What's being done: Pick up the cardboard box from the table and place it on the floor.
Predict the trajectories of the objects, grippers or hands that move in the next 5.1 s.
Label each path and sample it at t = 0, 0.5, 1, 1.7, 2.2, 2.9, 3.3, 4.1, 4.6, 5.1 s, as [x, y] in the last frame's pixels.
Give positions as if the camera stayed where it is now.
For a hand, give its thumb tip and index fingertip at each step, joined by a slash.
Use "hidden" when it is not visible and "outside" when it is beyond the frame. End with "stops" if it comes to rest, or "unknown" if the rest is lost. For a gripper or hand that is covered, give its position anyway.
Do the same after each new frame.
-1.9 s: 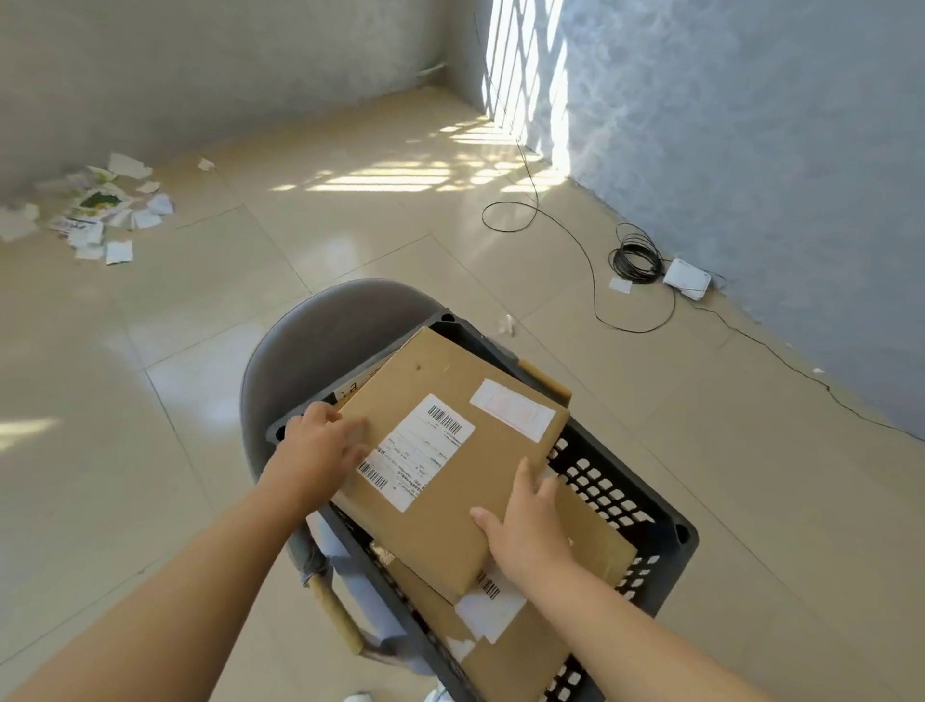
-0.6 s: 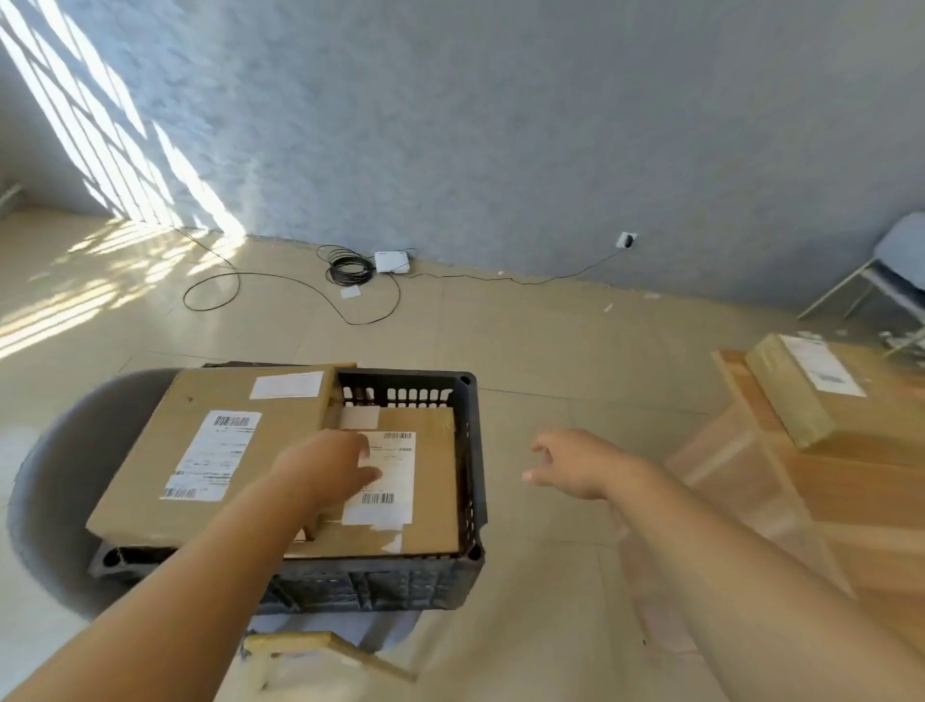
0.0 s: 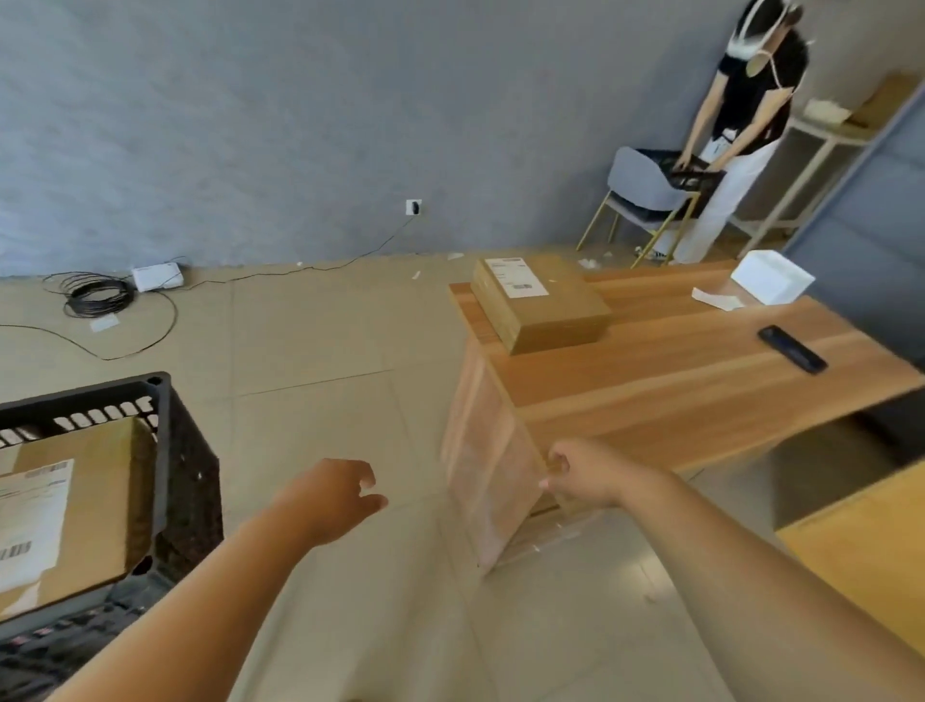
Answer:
cardboard box with corner shipping label: [539, 301] [539, 301] [539, 297] [550, 318] [636, 351] [669, 348] stops
black handheld scanner phone: [792, 349] [792, 349] [792, 349] [792, 349] [792, 349] [792, 349] [792, 349] [773, 359] [752, 317] [755, 332]
left hand: [387, 492]/[374, 478] [505, 403]/[496, 406] [529, 307]/[500, 302] [549, 333]/[526, 326] [627, 375]/[610, 356] [695, 362]/[680, 356] [739, 357]/[713, 337] [735, 350]/[719, 339] [694, 380]/[681, 368] [680, 382]/[667, 372]
right hand: [536, 479]/[549, 460] [619, 404]/[630, 396] [621, 340]/[626, 338] [603, 309]/[602, 303] [693, 357]/[694, 346] [748, 355]/[741, 352] [794, 363]/[793, 356] [773, 370]/[773, 355] [761, 338]/[753, 313] [771, 354]/[758, 325]

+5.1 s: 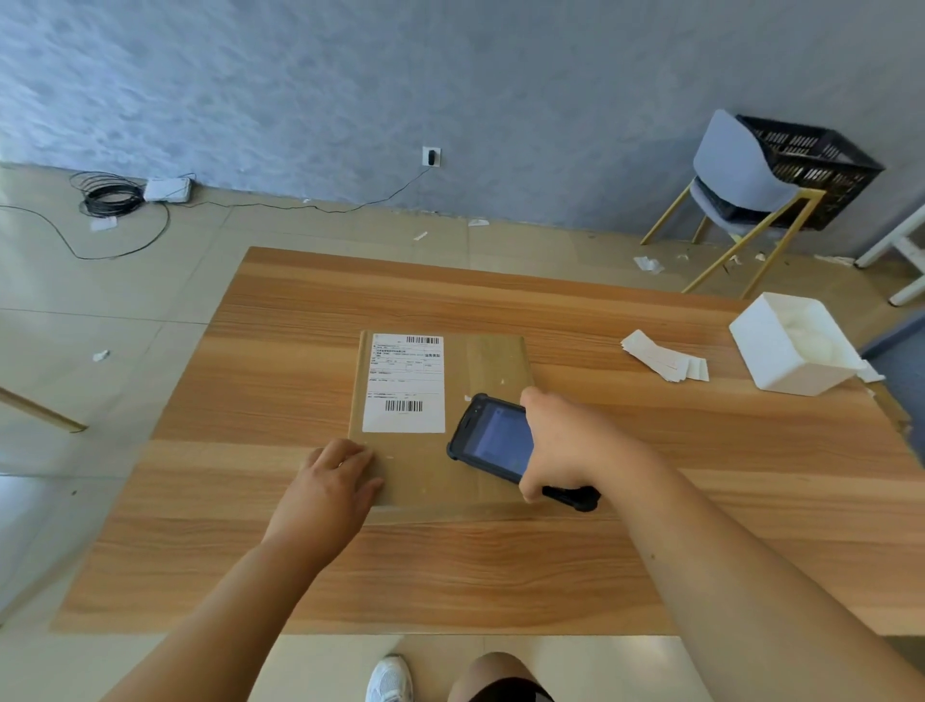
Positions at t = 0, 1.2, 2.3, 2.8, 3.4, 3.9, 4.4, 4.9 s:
black handheld scanner phone: [513, 449] [694, 510] [698, 485] stops
white sticker with red print: hidden hidden [654, 354] [651, 361] [652, 349] [536, 373] [508, 377] [495, 391]
left hand: [371, 487]/[368, 462] [535, 433]/[527, 406] [526, 389]/[521, 365] [524, 390]/[518, 360] [553, 369]/[541, 357] [490, 379]/[499, 384] [456, 386]/[468, 390] [465, 388]/[474, 392]
right hand: [528, 500]/[533, 437] [665, 529]/[704, 507] [671, 369]/[682, 367] [673, 382]/[675, 381] [671, 366]/[668, 358] [561, 394]/[554, 383] [533, 400]/[526, 389] [537, 400]/[549, 390]

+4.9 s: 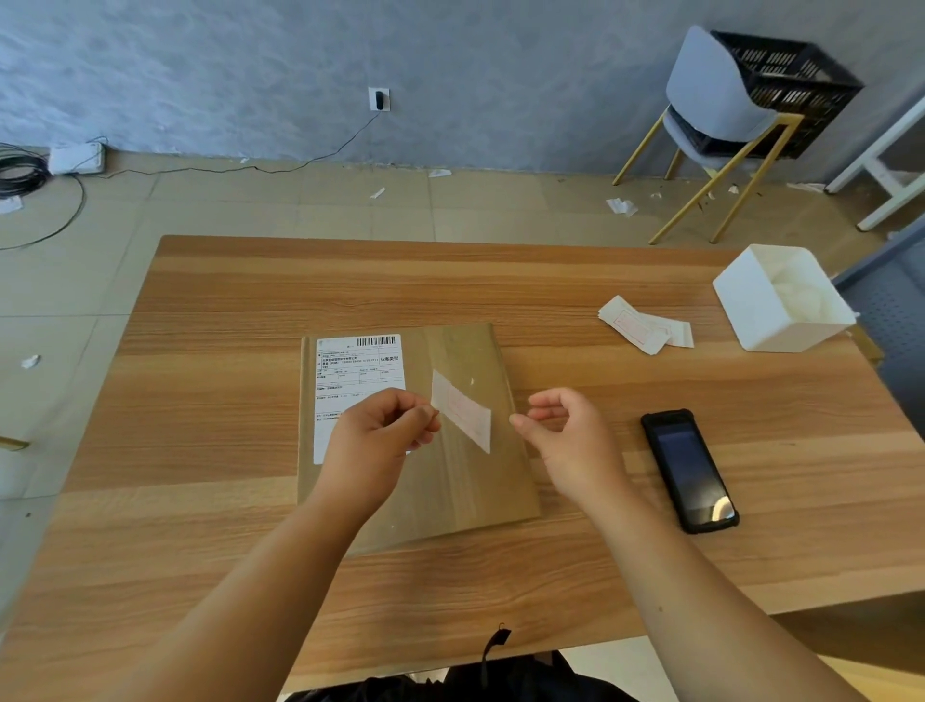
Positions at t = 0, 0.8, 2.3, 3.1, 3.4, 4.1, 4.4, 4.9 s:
white sticker with red print: [461, 411] [481, 447] [855, 348] [849, 350] [770, 349] [559, 408] [491, 450] [427, 487]
left hand: [426, 410]/[436, 420] [462, 421]/[473, 432] [806, 274]/[808, 282] [805, 303]/[799, 304] [744, 368]/[749, 374] [540, 436]/[539, 447] [474, 484]/[462, 480] [386, 506]/[378, 508]
right hand: [512, 410]/[525, 397] [501, 408]/[492, 421] [877, 334]/[872, 343] [871, 341]/[874, 352] [790, 372]/[797, 362] [589, 435]/[580, 415] [526, 448]/[528, 437] [465, 462]/[459, 459]

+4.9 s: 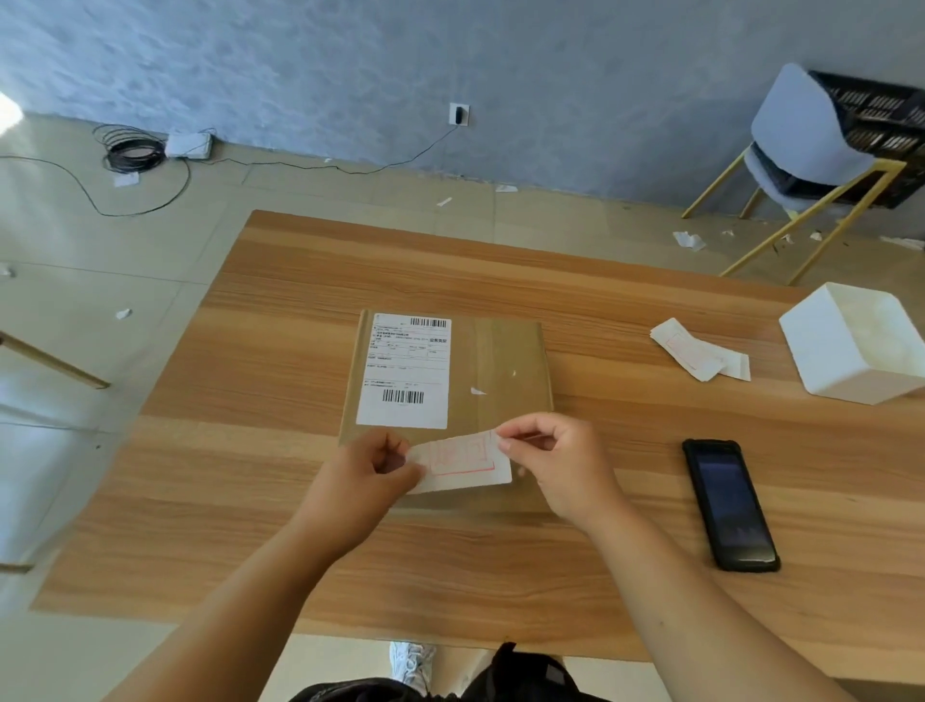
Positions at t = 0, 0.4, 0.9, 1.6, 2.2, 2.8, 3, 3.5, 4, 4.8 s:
cardboard box with corner shipping label: [451, 408] [451, 408] [451, 408] [451, 408] [449, 419] [353, 389] [195, 420] outside outside outside
white sticker with red print: [458, 462] [405, 468] [404, 465] [407, 464] [38, 570] stops
left hand: [417, 469]/[410, 469] [365, 449]/[360, 464] [367, 455]/[351, 432] [371, 475]/[363, 454] [371, 403]/[360, 425] [249, 458]/[217, 449] [19, 546]/outside outside outside outside
right hand: [498, 442]/[494, 436] [449, 452]/[444, 451] [447, 452]/[439, 448] [456, 475]/[460, 445] [529, 404]/[544, 407] [433, 333]/[427, 328] [275, 346]/[266, 337] outside outside outside

